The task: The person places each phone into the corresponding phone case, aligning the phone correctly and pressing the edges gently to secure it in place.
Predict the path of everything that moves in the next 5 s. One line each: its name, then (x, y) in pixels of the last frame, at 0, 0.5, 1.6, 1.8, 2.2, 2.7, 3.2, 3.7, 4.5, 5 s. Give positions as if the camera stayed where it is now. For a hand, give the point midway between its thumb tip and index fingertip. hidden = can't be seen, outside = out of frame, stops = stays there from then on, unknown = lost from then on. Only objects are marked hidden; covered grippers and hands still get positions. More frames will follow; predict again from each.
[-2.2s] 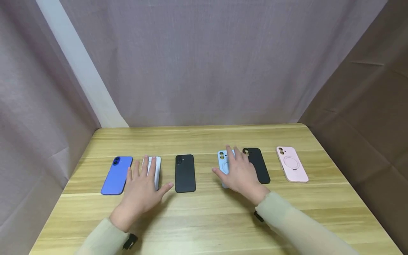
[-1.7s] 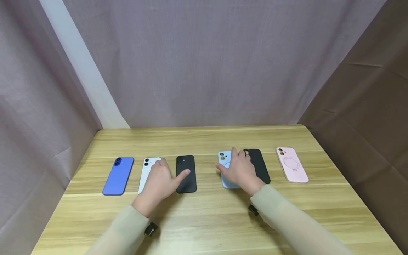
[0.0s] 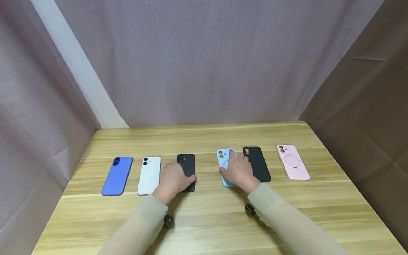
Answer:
black phone: (187, 172) (187, 172) (186, 172) (186, 172) (186, 175) (186, 175) (189, 174) (195, 173) stops
light blue phone case with ring: (228, 167) (226, 166) (226, 165) (226, 166) (228, 167) (227, 167) (216, 166) (211, 168) (206, 170) (205, 171)
left hand: (193, 172) (192, 174) (191, 175) (190, 174) (188, 172) (187, 175) (192, 173) (199, 172) (201, 171) (203, 170)
right hand: (233, 159) (231, 158) (231, 157) (232, 156) (240, 153) (239, 152) (229, 152) (222, 154) (218, 157) (217, 157)

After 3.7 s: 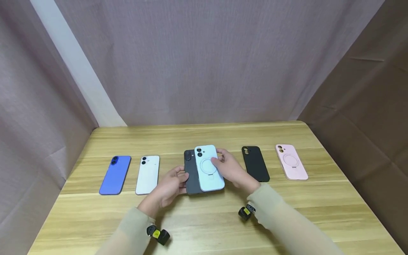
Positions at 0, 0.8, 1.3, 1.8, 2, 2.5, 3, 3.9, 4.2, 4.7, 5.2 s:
light blue phone case with ring: (209, 168) (205, 170) (203, 170) (202, 172) (203, 174) (204, 175) (204, 175) (203, 176) (200, 179) stops
left hand: (197, 171) (199, 171) (201, 170) (203, 172) (204, 173) (205, 174) (206, 174) (198, 165) (194, 160) stops
right hand: (220, 154) (217, 156) (215, 156) (213, 157) (217, 154) (217, 154) (218, 153) (214, 159) (212, 162) stops

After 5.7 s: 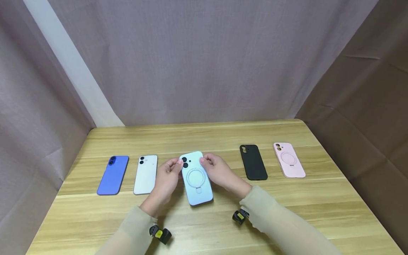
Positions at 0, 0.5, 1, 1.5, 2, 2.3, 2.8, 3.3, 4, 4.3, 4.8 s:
light blue phone case with ring: (196, 178) (198, 178) (196, 180) (195, 180) (197, 179) (198, 173) (198, 175) (199, 174) (200, 173) (197, 171) (196, 170)
left hand: (189, 159) (192, 159) (192, 158) (192, 159) (193, 157) (196, 160) (196, 162) (200, 163) (199, 165) (197, 163) (196, 162)

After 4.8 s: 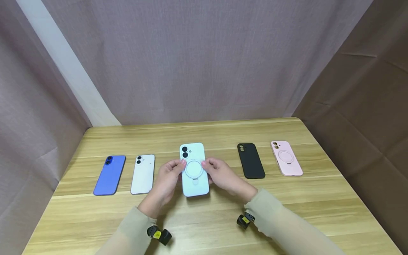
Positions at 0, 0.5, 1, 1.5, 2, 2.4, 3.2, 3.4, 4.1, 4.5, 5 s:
light blue phone case with ring: (194, 169) (196, 167) (196, 162) (197, 162) (201, 156) (200, 156) (193, 165) (194, 166) (189, 160) (187, 160) (185, 158)
left hand: (194, 161) (195, 162) (197, 166) (197, 166) (202, 172) (201, 172) (196, 166) (197, 167) (192, 163) (190, 162) (189, 160)
right hand: (207, 165) (210, 160) (211, 157) (211, 157) (215, 152) (215, 151) (206, 161) (205, 163) (203, 169) (203, 171) (203, 175)

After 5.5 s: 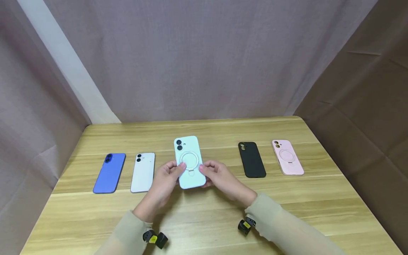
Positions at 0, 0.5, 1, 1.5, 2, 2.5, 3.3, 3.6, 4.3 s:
light blue phone case with ring: (190, 161) (195, 161) (195, 162) (193, 166) stops
left hand: (192, 164) (199, 171) (197, 170) (192, 165) (195, 172) (196, 173) (194, 172) (193, 172) (160, 162)
right hand: (205, 168) (211, 163) (211, 164) (208, 163) (204, 166) (204, 168) (206, 169) (206, 169) (251, 148)

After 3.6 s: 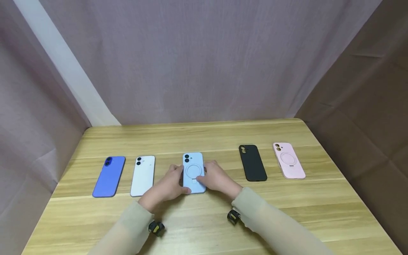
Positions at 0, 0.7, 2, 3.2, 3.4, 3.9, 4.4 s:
black phone case: (253, 163) (253, 163) (251, 163) (249, 160) (248, 160) (248, 160) (243, 159)
left hand: (193, 176) (159, 166) (152, 178) (152, 178) (153, 178) (151, 175) (148, 175)
right hand: (206, 172) (252, 151) (258, 156) (256, 155) (257, 153) (260, 148) (254, 147)

